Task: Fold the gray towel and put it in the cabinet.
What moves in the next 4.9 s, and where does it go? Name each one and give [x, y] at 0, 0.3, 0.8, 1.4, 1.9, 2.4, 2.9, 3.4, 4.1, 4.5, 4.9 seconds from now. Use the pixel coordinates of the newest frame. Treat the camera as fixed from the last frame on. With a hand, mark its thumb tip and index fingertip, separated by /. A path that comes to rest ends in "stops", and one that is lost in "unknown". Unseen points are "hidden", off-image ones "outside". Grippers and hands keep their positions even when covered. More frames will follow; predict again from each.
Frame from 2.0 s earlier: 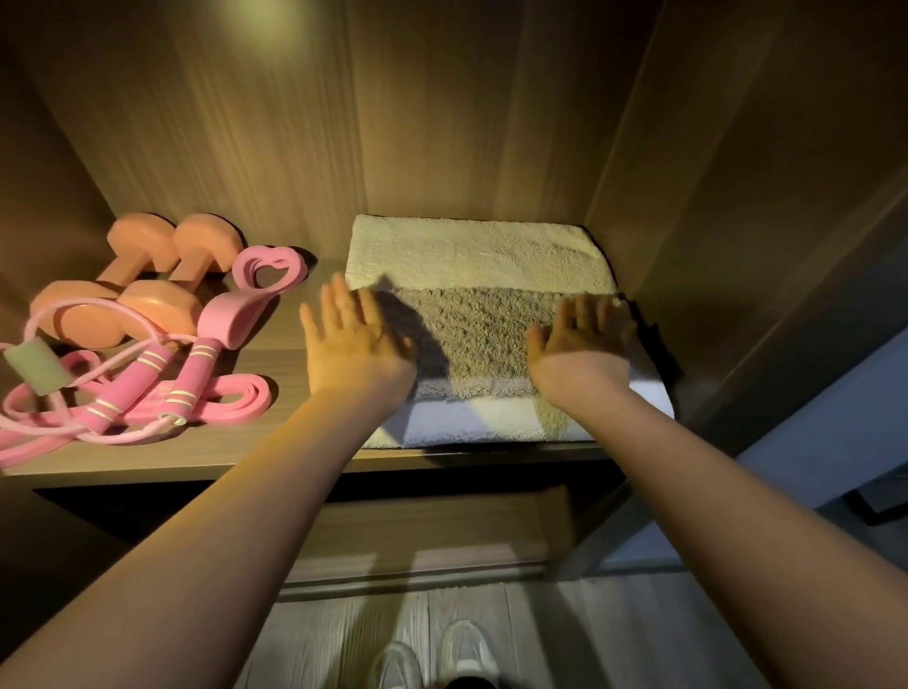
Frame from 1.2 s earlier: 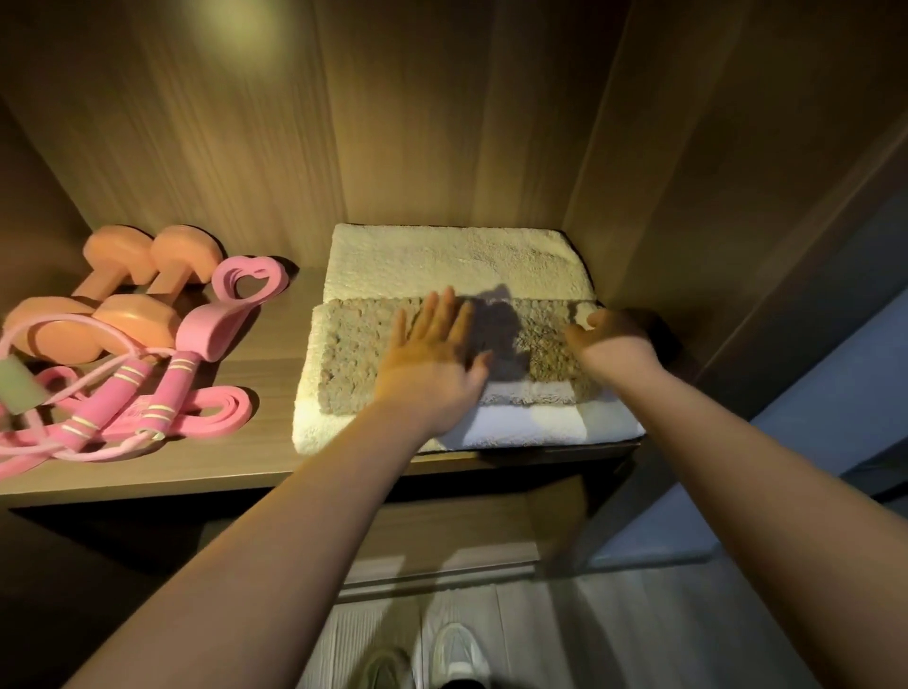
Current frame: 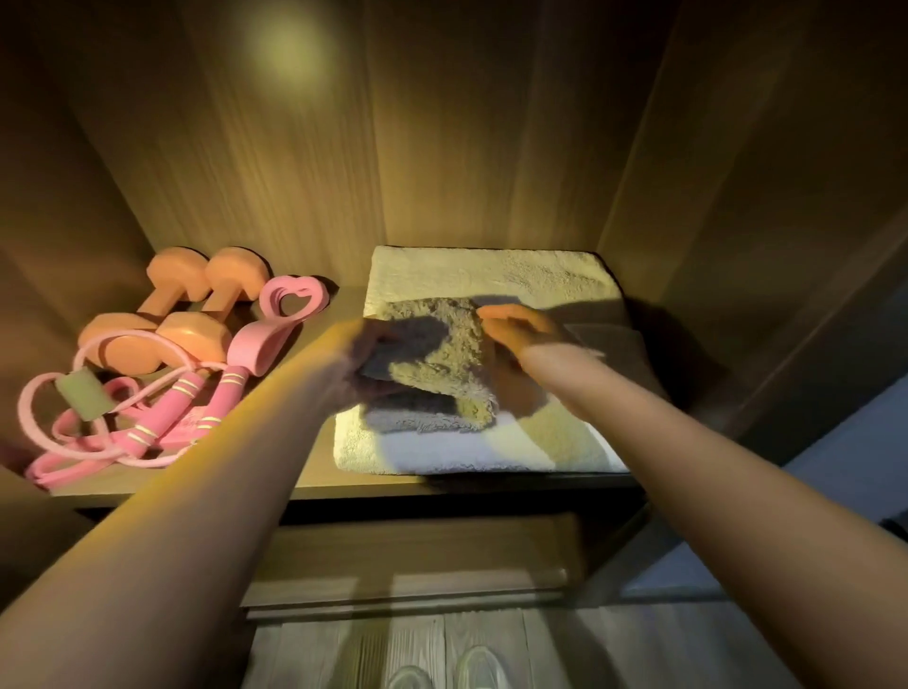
gray textured towel: [430, 364] [421, 362] [421, 367] [409, 433] outside outside outside outside outside outside [463, 576]
left hand: [412, 343]/[425, 339] [387, 331]/[389, 325] [398, 351]/[370, 373] [398, 421]/[381, 403] outside outside outside [220, 610]/[204, 548] [248, 613]/[233, 547] [330, 629]/[337, 599] [360, 496]/[385, 544]
right hand: [477, 317]/[469, 315] [448, 378]/[441, 330] [462, 388]/[453, 335] [481, 440]/[485, 372] outside outside outside outside/[519, 617] outside/[471, 644] [515, 645]/[466, 606] [531, 519]/[533, 474]

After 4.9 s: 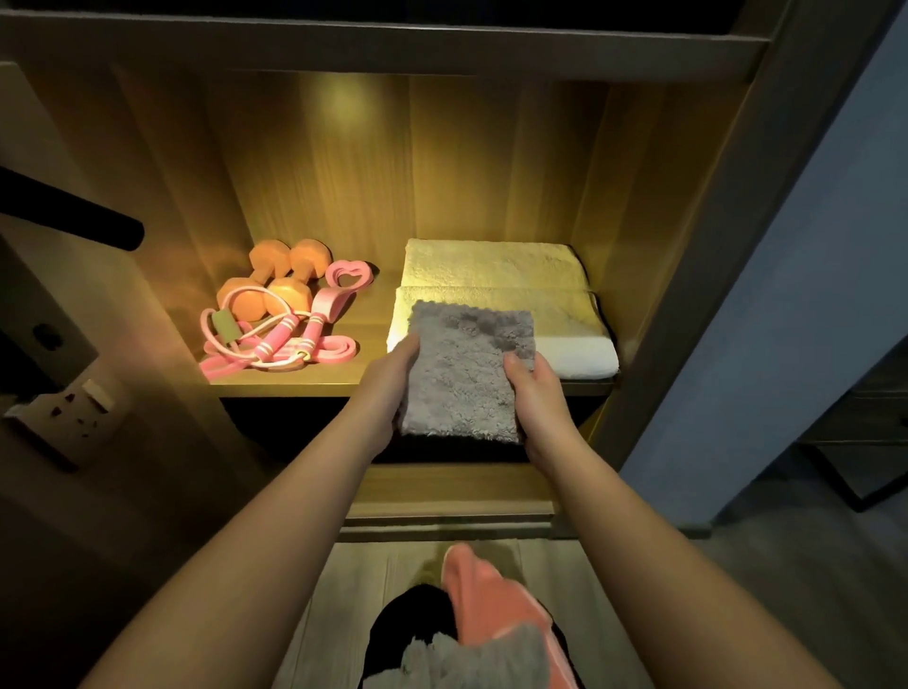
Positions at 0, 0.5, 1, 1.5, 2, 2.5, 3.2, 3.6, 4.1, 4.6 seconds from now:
gray textured towel: [467, 372] [460, 293] [450, 247] [448, 248] stops
gray textured towel: [465, 665] hidden hidden hidden hidden hidden outside outside outside outside
left hand: [417, 337]/[428, 362] [422, 289]/[421, 279] [414, 240]/[412, 239] [441, 245]/[436, 224] [433, 248]/[417, 234] [431, 288]/[415, 261] [442, 622]/[446, 614] [430, 688]/outside [393, 627]/[400, 656] [395, 626]/[416, 663]
right hand: [502, 352]/[508, 347] [472, 291]/[502, 275] [466, 244]/[486, 231] [455, 255]/[459, 235] [458, 256]/[475, 243] [482, 295]/[492, 268] [465, 589]/[469, 548] [473, 677]/outside [478, 646]/[480, 653] [518, 583]/[509, 594]

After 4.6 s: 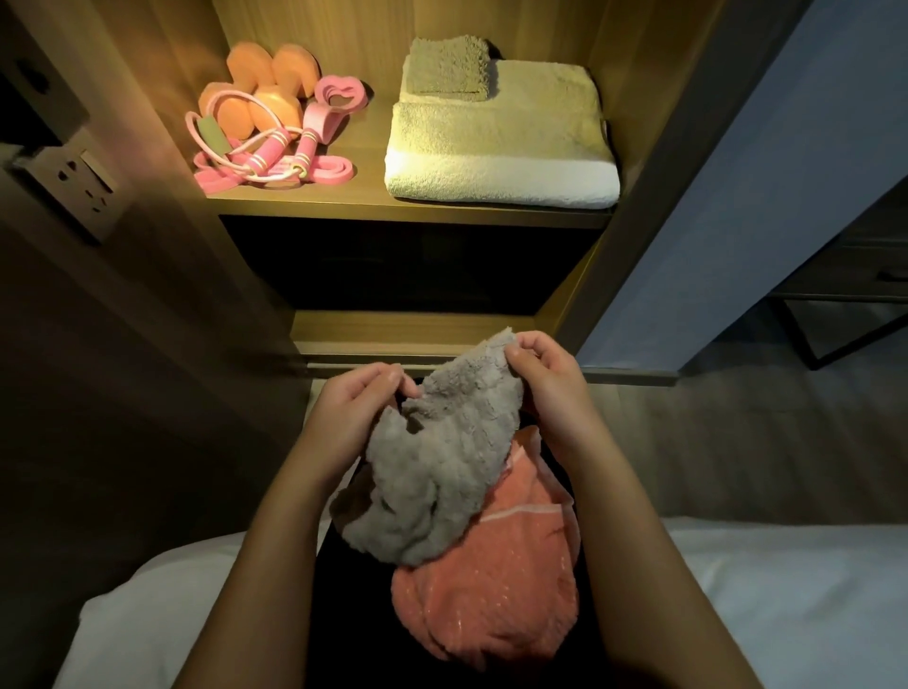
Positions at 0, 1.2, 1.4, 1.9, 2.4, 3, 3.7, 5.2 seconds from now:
gray textured towel: [433, 455] [474, 251] [472, 235] [487, 177] [482, 181] [486, 181] [483, 185] [487, 157]
left hand: [399, 368]/[417, 392] [315, 185]/[324, 170] [331, 155]/[348, 157] [385, 89]/[391, 108] [400, 96]/[396, 93] [448, 136]/[431, 114] [407, 236]/[394, 234] [401, 102]/[399, 115]
right hand: [504, 347]/[496, 355] [630, 181]/[624, 170] [621, 173]/[608, 170] [596, 118]/[586, 125] [568, 123]/[572, 118] [529, 144]/[539, 130] [555, 234]/[568, 231] [562, 110]/[563, 118]

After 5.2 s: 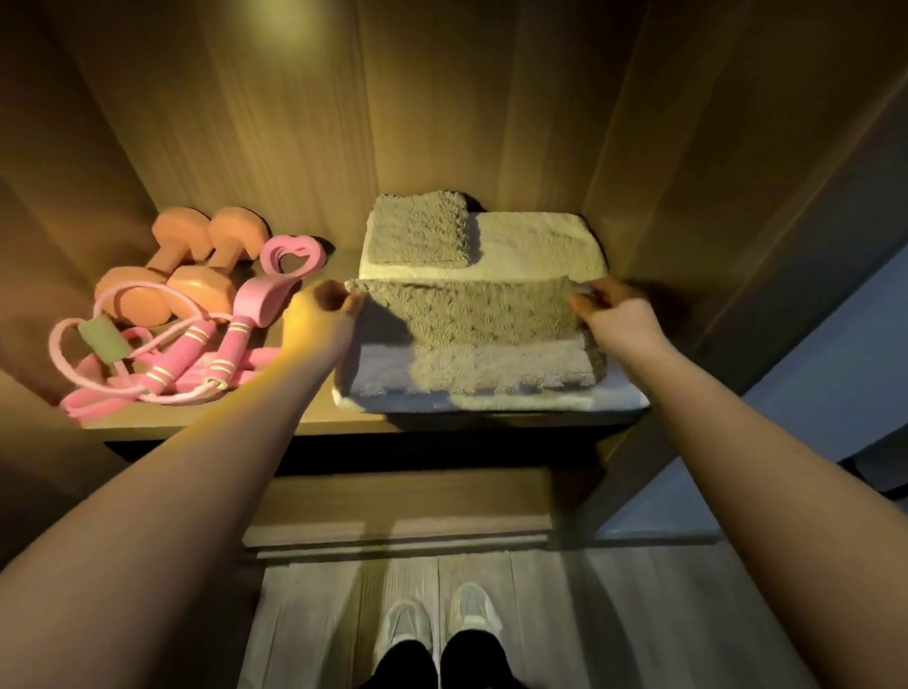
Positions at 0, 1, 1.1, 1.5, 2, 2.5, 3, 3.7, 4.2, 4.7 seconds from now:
gray textured towel: [472, 337] [473, 331] [474, 329] [467, 325] [478, 416] [489, 345] [478, 329] stops
left hand: [357, 287]/[355, 300] [371, 287]/[363, 287] [365, 281]/[358, 277] [342, 294]/[325, 304] [277, 330]/[291, 359] [367, 284]/[368, 294] [410, 299]/[402, 247] [411, 322]/[389, 288] [518, 334]/[497, 292] [518, 335]/[497, 295]
right hand: [568, 289]/[569, 295] [545, 285]/[555, 296] [551, 282]/[560, 288] [592, 302]/[594, 308] [662, 324]/[650, 357] [591, 283]/[590, 296] [554, 271]/[566, 251] [557, 321]/[571, 297] [564, 316]/[588, 298] [571, 304]/[591, 313]

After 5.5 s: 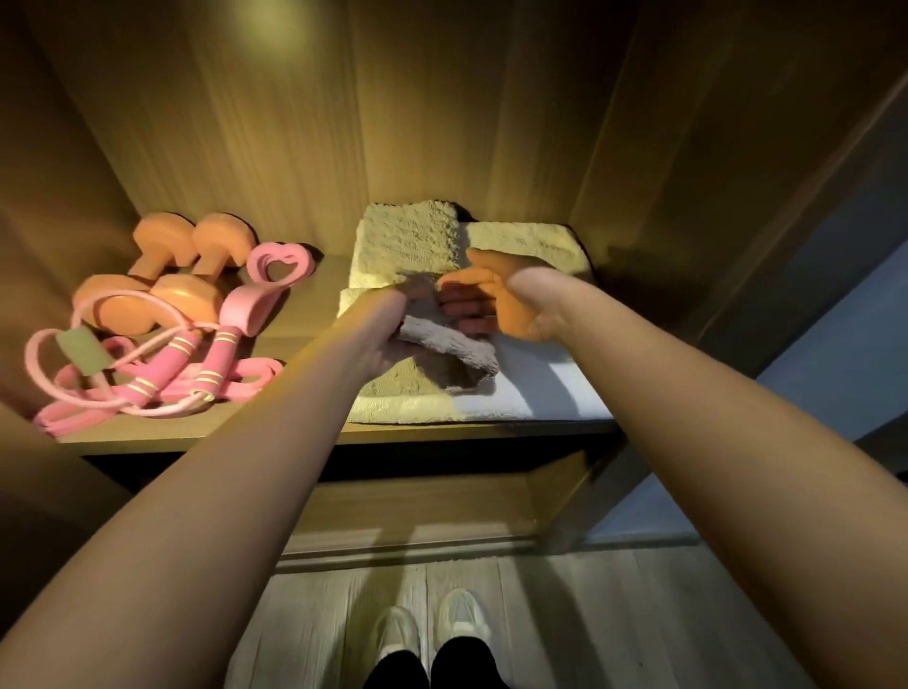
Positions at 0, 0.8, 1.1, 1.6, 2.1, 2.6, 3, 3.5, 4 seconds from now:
gray textured towel: [433, 338] [413, 336] [416, 337] [402, 502] outside outside outside outside outside
left hand: [422, 294]/[439, 298] [382, 332]/[355, 331] [392, 329]/[376, 348] [353, 531]/[359, 504] outside outside outside outside outside
right hand: [464, 259]/[440, 288] [449, 340]/[432, 307] [457, 345]/[441, 306] [465, 521]/[460, 490] outside outside/[512, 666] outside outside outside

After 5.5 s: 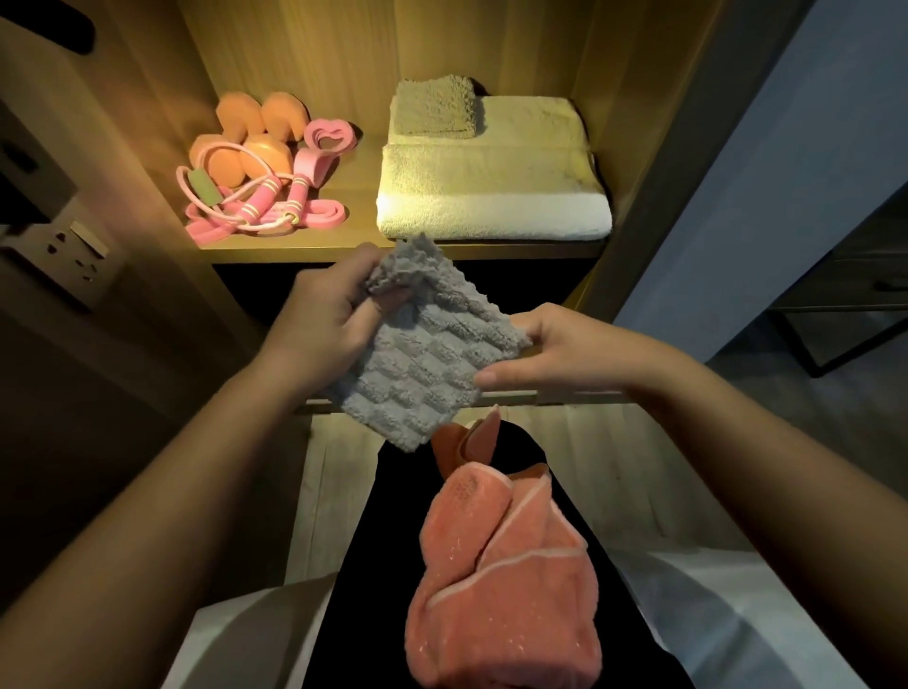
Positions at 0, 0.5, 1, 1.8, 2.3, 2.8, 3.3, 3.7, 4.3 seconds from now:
gray textured towel: [423, 345] [443, 320] [461, 290] [448, 109] [436, 82] [436, 99] [435, 98] [436, 92] [438, 117]
left hand: [401, 281]/[402, 275] [413, 262]/[402, 266] [414, 237]/[410, 270] [405, 102]/[405, 117] [396, 95]/[409, 90] [397, 95]/[394, 109] [397, 103]/[392, 83] [410, 75]/[408, 45] [427, 109]/[412, 94]
right hand: [474, 376]/[463, 372] [474, 324]/[478, 313] [514, 246]/[498, 271] [489, 98]/[490, 117] [471, 78]/[475, 85] [468, 87]/[467, 108] [469, 88]/[480, 90] [458, 72]/[460, 47] [455, 109]/[464, 95]

